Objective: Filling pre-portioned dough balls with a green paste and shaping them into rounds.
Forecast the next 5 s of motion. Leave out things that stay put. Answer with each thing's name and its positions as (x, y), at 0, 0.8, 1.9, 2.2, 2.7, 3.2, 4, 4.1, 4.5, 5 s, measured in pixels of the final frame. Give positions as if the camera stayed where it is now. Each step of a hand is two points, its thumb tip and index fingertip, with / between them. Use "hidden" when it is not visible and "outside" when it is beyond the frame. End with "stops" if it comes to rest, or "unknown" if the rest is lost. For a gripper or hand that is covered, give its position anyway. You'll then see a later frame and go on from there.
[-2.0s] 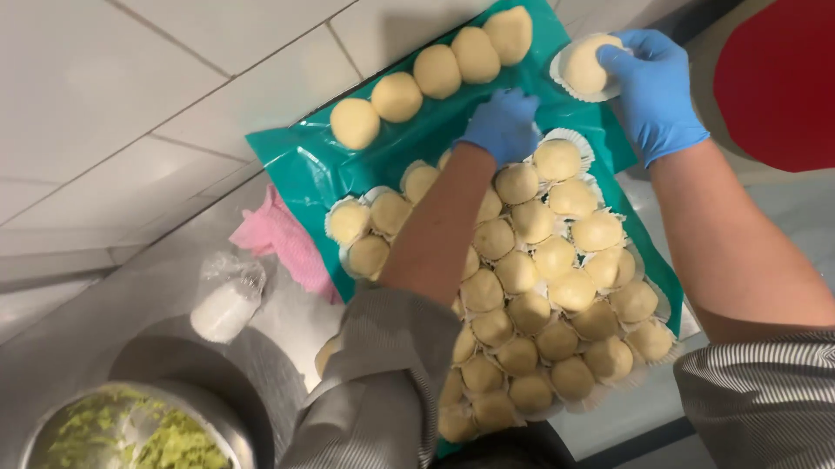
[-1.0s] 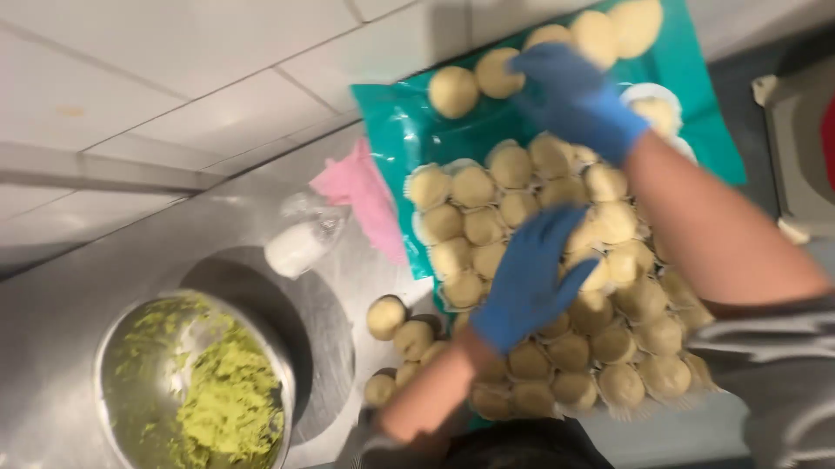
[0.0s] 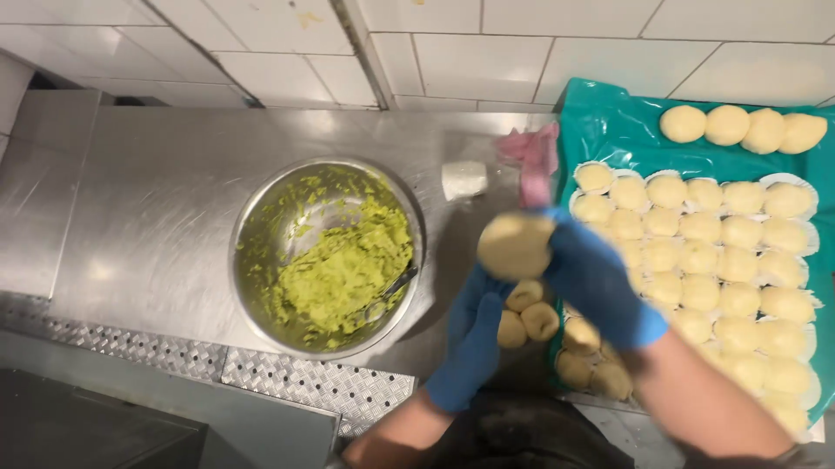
pale dough ball: (514, 246) (409, 382) (403, 405) (404, 394) (384, 400) (354, 416) (305, 367) (305, 367) (311, 368) (321, 368)
metal spoon: (388, 294) (388, 294) (388, 294) (388, 294) (388, 294) (388, 294) (403, 315) (400, 316) (392, 330) (377, 330)
left hand: (493, 295)/(496, 253) (422, 366)/(429, 339) (406, 373)/(413, 358) (406, 403)/(404, 354) (386, 396)/(386, 384) (341, 418)/(339, 375) (272, 367)/(305, 341) (274, 369)/(309, 341) (280, 371)/(317, 345) (290, 373)/(326, 346)
right hand: (559, 233)/(528, 210) (433, 375)/(438, 339) (437, 391)/(445, 336) (446, 375)/(442, 363) (434, 396)/(428, 356) (393, 393)/(388, 381) (393, 313)/(400, 312) (389, 317)/(398, 318) (382, 338)/(404, 334) (366, 332)/(387, 325)

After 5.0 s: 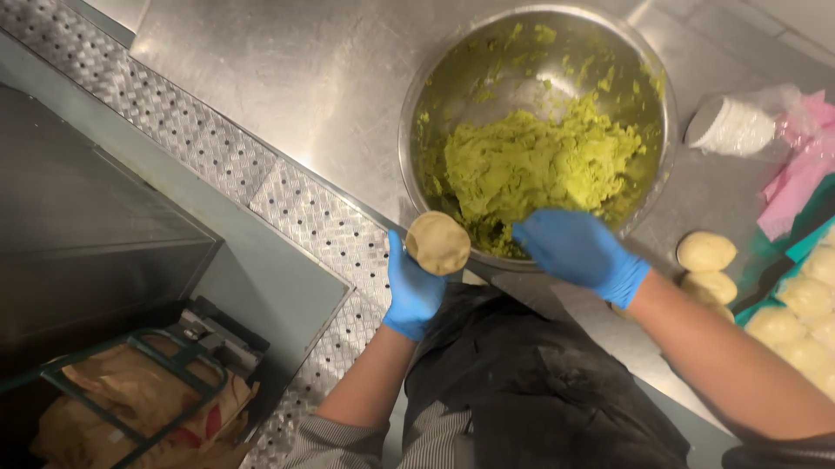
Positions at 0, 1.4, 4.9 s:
pale dough ball: (437, 242) (433, 220) outside
metal spoon: (509, 234) (511, 210) hidden
left hand: (389, 228)/(429, 221) (441, 216)/(433, 194) outside
right hand: (520, 234)/(539, 238) (555, 186)/(532, 214) outside

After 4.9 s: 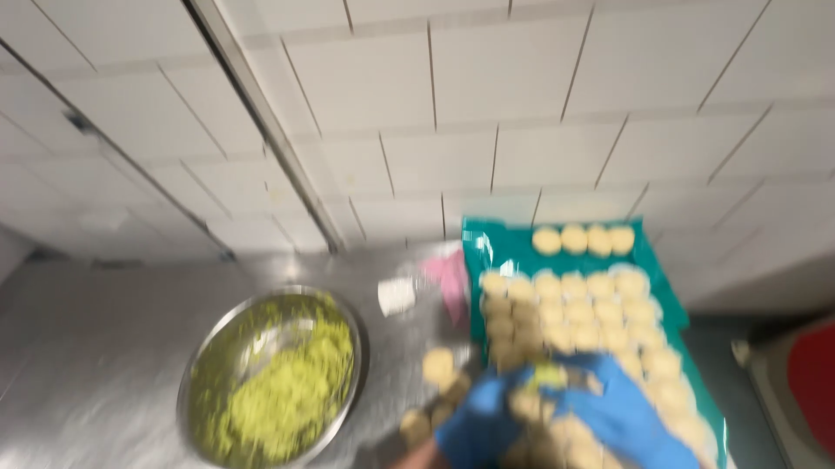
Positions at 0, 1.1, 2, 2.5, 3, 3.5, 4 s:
pale dough ball: (541, 388) (540, 407) (539, 468) (539, 429) (536, 451) (540, 450) (545, 442)
left hand: (531, 383)/(519, 352) (553, 422)/(561, 399) outside (536, 418)/(558, 397) (529, 430)/(549, 399) (539, 443)/(559, 431) (539, 441)/(559, 424)
right hand: (537, 407)/(536, 369) (577, 443)/(573, 423) outside/(560, 455) (564, 427)/(569, 433) (565, 456)/(559, 438) outside/(553, 423) outside/(557, 449)

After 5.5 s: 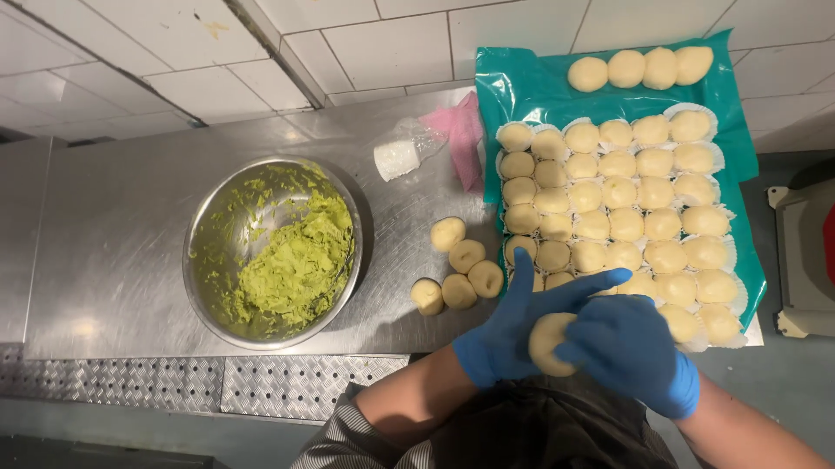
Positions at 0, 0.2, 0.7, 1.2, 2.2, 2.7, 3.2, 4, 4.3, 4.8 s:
pale dough ball: (555, 344) (553, 327) (554, 341) (609, 312) (662, 334) (644, 343) (554, 342) (637, 345) (589, 338) (588, 332)
paper liner stack in plastic wrap: (398, 158) (398, 158) (398, 158) (398, 158) (439, 135) (428, 142) stops
small stack of white paper liners: hidden hidden hidden hidden (421, 145) (430, 219) (516, 298) (400, 202) stops
left hand: (516, 244)/(621, 274) (501, 254)/(584, 242) (508, 250)/(605, 267) (425, 191)/(421, 181) (434, 156)/(428, 150) (429, 212)/(428, 205) (501, 304)/(499, 295) (424, 212)/(406, 212) (539, 287)/(545, 280) (557, 281)/(559, 251)
right hand: (563, 346)/(575, 331) (573, 320)/(581, 321) (566, 336)/(580, 337) (596, 320)/(608, 284) (653, 347)/(657, 306) (629, 350)/(625, 317) (532, 308)/(557, 325) (645, 301)/(612, 304) (591, 304)/(571, 298) (591, 287)/(573, 283)

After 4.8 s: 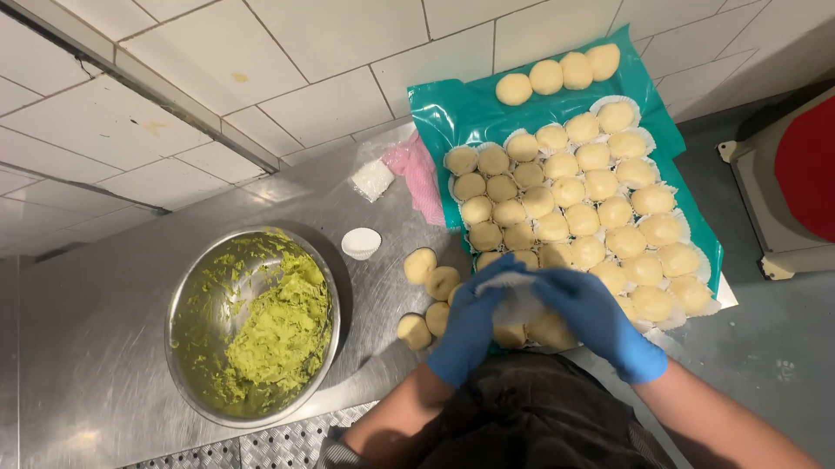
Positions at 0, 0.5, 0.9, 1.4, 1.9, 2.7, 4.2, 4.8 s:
pale dough ball: (552, 328) (539, 300) (532, 276) (523, 288) (521, 276) (457, 156) stops
pale dough ball: (513, 89) (513, 89) (513, 89) (513, 89) (513, 89) (513, 89) (450, 233) (469, 348)
single white paper liner: (511, 294) (495, 288) (508, 290) (512, 281) (511, 249) (450, 136) (453, 144) (453, 144)
left hand: (506, 287)/(506, 259) (471, 272)/(479, 254) (501, 273)/(512, 264) (495, 272)/(510, 267) (515, 263)/(508, 251) (509, 208)/(484, 179) (441, 277)/(443, 263) (447, 354)/(446, 337)
right hand: (543, 285)/(530, 285) (538, 297)/(528, 268) (537, 275)/(532, 250) (528, 273)/(522, 258) (528, 277)/(531, 233) (449, 151)/(457, 139) (470, 199)/(451, 196) (486, 341)/(474, 313)

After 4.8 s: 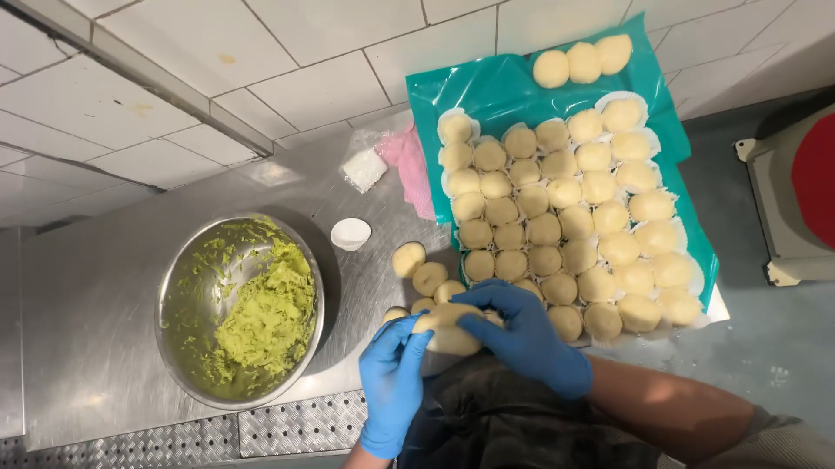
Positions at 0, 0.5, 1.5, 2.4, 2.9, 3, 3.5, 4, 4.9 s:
pale dough ball: (450, 328) (368, 379) (212, 415) (185, 451) (252, 404) (251, 407) (248, 404) (269, 395) (264, 402)
metal spoon: hidden hidden (228, 326) (228, 326) (329, 297) (325, 300) (272, 339) (273, 313) (332, 286)
left hand: (427, 334)/(427, 316) (353, 375)/(359, 358) (227, 410)/(230, 385) (215, 464)/(230, 398) (230, 412)/(262, 388) (229, 412)/(258, 385) (223, 405)/(261, 375) (240, 401)/(277, 366) (234, 401)/(273, 365)
right hand: (465, 323)/(457, 294) (385, 388)/(382, 340) (270, 396)/(266, 376) (233, 436)/(230, 412) (345, 270)/(346, 264) (347, 285)/(352, 276) (294, 315)/(310, 317) (288, 296)/(310, 298) (346, 247)/(346, 267)

